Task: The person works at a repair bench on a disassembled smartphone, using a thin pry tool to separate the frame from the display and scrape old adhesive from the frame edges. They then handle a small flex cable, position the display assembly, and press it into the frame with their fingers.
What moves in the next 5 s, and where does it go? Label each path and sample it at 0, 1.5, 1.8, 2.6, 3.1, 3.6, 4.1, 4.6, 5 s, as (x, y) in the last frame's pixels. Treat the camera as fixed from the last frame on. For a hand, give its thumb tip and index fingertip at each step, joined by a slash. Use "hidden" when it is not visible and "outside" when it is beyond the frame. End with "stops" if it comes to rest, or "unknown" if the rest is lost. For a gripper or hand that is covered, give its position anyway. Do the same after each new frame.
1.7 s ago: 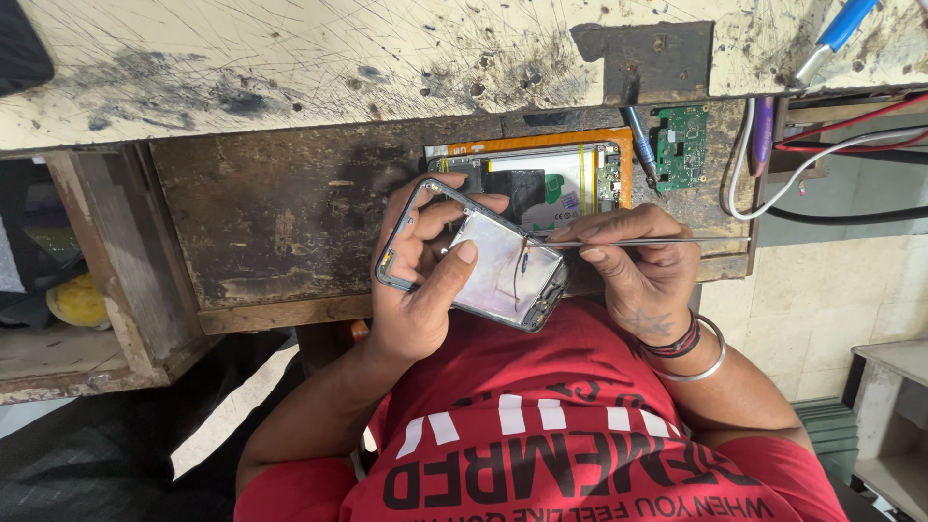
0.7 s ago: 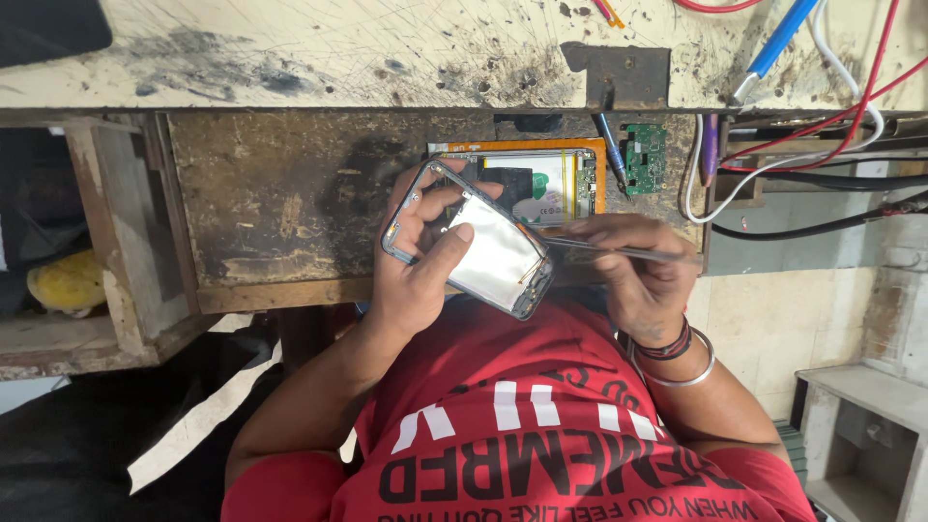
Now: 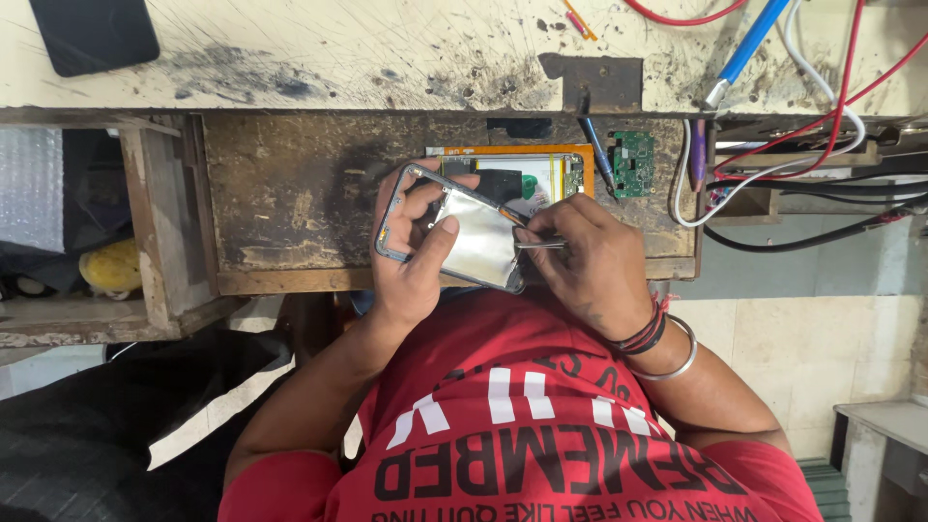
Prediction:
phone frame with silver plate: (454, 232) (453, 246) (456, 247) (445, 256) (436, 259) (446, 243) (446, 227) stops
metal tweezers: (548, 245) hidden (598, 38) (479, 69) stops
thin dark brown flex cable: (513, 218) (617, 25) stops
left hand: (453, 223)/(455, 179) (453, 230)/(426, 174) (452, 227)/(430, 169) (427, 242)/(413, 175) (426, 248)/(394, 184) (406, 246)/(388, 188) (411, 226)/(365, 166) (419, 221)/(383, 163) (423, 220)/(390, 164)
right hand: (522, 237)/(537, 230) outside (629, 68)/(615, 38) (527, 108)/(517, 89) (521, 256)/(520, 237) (587, 149)/(599, 133) (594, 72)/(608, 62) (586, 58)/(605, 50) (543, 15)/(567, 11)

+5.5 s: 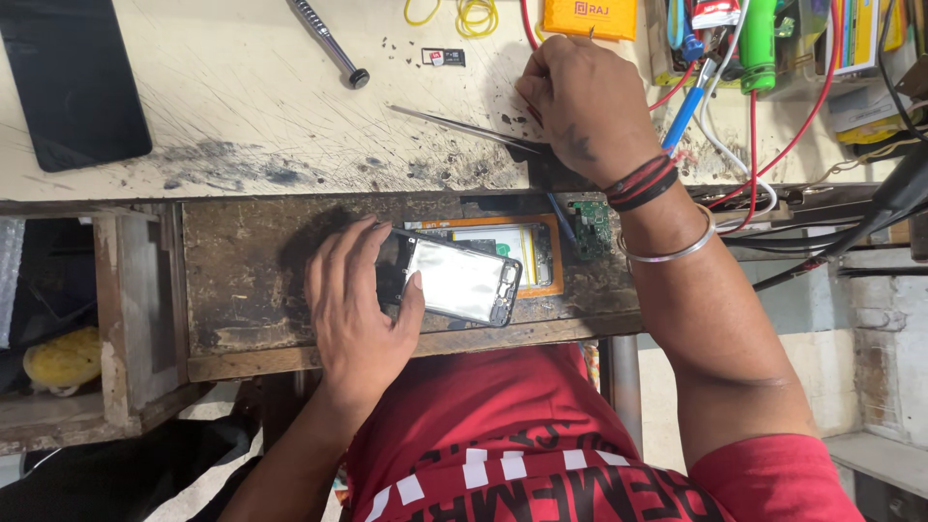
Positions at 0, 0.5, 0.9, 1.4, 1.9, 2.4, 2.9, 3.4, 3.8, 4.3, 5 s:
orange flex cable with red strip: (531, 105) (526, 104) (513, 100) (518, 135) (534, 252) (510, 289) (501, 277) (500, 282) (500, 284) (493, 276) (502, 285)
left hand: (415, 276)/(383, 224) (415, 274)/(386, 226) (417, 277)/(387, 229) (428, 278)/(411, 241) (518, 272)/(515, 221) (494, 265)/(498, 242) (487, 270)/(489, 248) (486, 283)/(489, 264) (489, 288)/(492, 267) (483, 282)/(480, 255) (488, 286)/(482, 263)
right hand: (523, 83)/(541, 83) (537, 68)/(539, 52) (539, 66)/(547, 52) (584, 110)/(596, 98) (550, 242)/(551, 218) (531, 248)/(542, 208) (510, 285)/(515, 278) (520, 280)/(523, 278) (523, 284)/(525, 274) (519, 272)/(536, 257) (504, 292)/(510, 272)

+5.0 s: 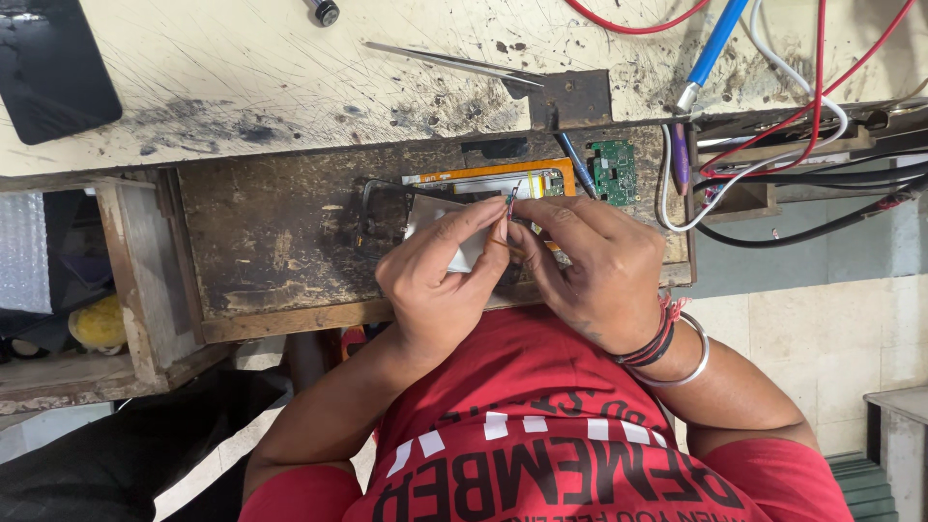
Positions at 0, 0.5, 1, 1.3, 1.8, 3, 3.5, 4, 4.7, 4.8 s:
orange flex cable with red strip: (509, 218) (508, 240) (507, 238) (506, 217) (481, 195) (456, 199) (462, 196) (458, 193) (457, 196) (467, 198)
left hand: (501, 223)/(491, 197) (501, 230)/(498, 202) (502, 225)/(496, 197) (500, 218)/(487, 187) (471, 207)/(451, 176) (449, 207)/(427, 184) (457, 204)/(434, 175) (452, 204)/(425, 172) (452, 205)/(436, 170) (461, 204)/(447, 170)
right hand: (519, 230)/(524, 206) (522, 227)/(523, 205) (523, 225)/(528, 210) (527, 224)/(532, 212) (554, 225)/(554, 218) unknown

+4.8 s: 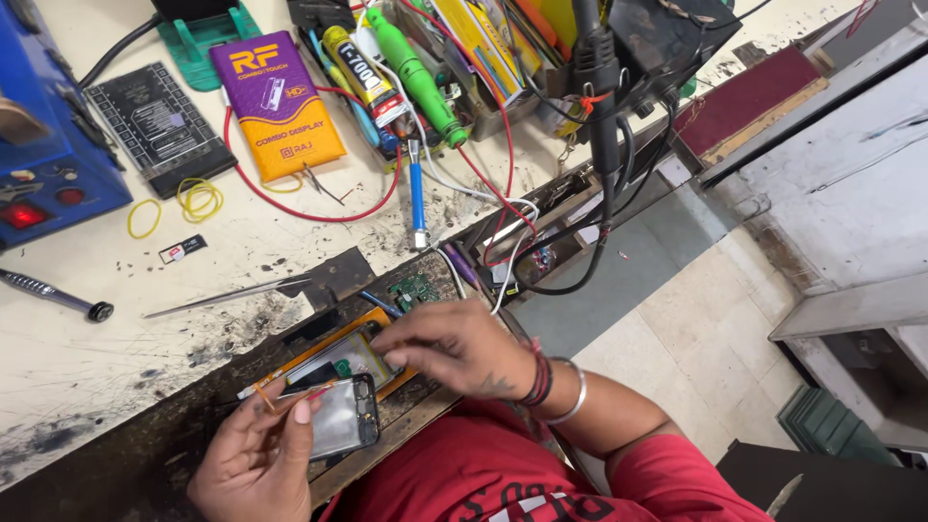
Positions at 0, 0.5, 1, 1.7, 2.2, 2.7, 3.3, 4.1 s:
phone frame with silver plate: (322, 419) (322, 419) (322, 419) (322, 419) (322, 419) (322, 419) (322, 419) (309, 436)
orange flex cable with red strip: (306, 397) (336, 404) (355, 395) (349, 397) (348, 402) (355, 414) (391, 468) (356, 407)
left hand: (301, 407)/(277, 383) (335, 412)/(312, 380) (342, 409)/(324, 378) (337, 413)/(311, 380) (329, 411)/(306, 377) (330, 413)/(318, 370) (375, 446)/(368, 363) (320, 486)/(267, 395)
right hand: (394, 359)/(381, 343) (368, 403)/(359, 387) (393, 390)/(383, 371) (385, 388)/(382, 384) (380, 393)/(379, 390) (390, 384)/(378, 379) (388, 437)/(378, 422) (370, 385)/(370, 375)

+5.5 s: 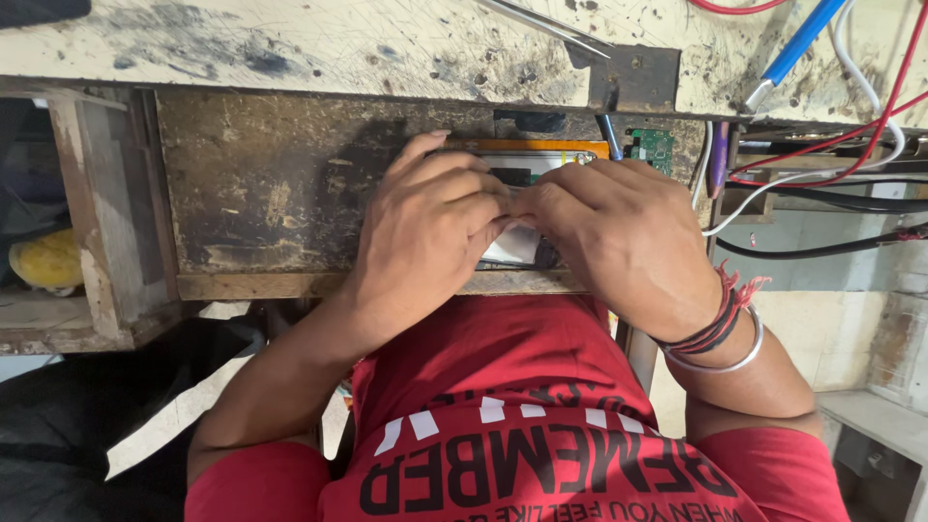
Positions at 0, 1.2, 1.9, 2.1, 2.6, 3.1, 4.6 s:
phone frame with silver plate: (486, 232) (473, 222) (451, 228) (452, 231) (450, 232) (453, 231) (483, 284)
orange flex cable with red strip: hidden (499, 189) (458, 192) (459, 196) (455, 205) (456, 222) (476, 242)
left hand: (506, 219)/(504, 207) (444, 211)/(416, 153) (445, 185)/(446, 161) (456, 189)/(451, 167) (460, 192)/(456, 171) (467, 192)/(454, 176) (469, 242)/(469, 229)
right hand: (532, 231)/(527, 203) (525, 209)/(534, 196) (499, 202)/(505, 193) (495, 204)/(507, 196) (491, 198)/(506, 191) (486, 197)/(506, 188) (526, 232)/(524, 218)

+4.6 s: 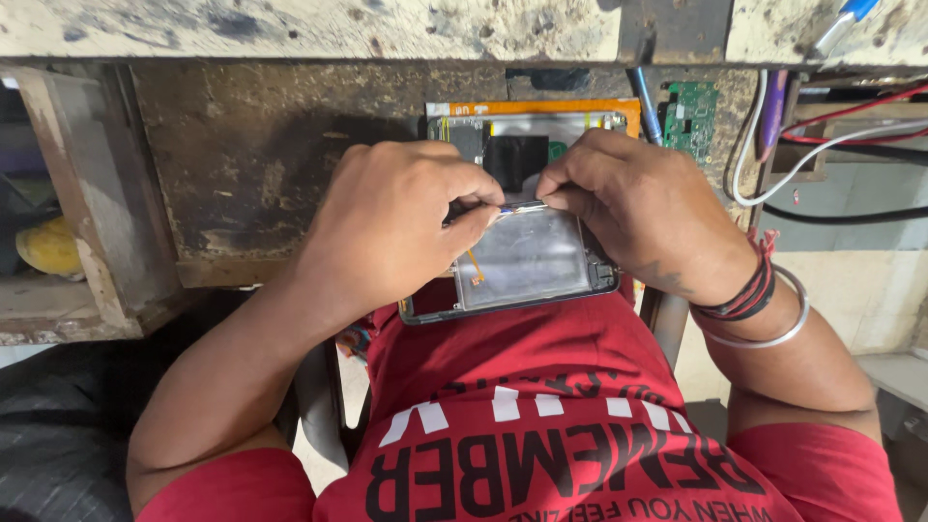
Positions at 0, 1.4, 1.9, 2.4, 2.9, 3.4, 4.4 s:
phone frame with silver plate: (508, 261) (514, 358) stops
orange flex cable with red strip: (499, 215) (496, 321) stops
left hand: (492, 215)/(491, 201) (493, 317)/(496, 303) (497, 317)/(499, 303) (495, 313)/(500, 299) (496, 311)/(500, 295) stops
right hand: (554, 202)/(552, 186) (529, 321)/(527, 300) (554, 331)/(524, 300) (535, 324)/(524, 303) (536, 323)/(524, 298) (531, 318)/(528, 296) (539, 321)/(527, 298)

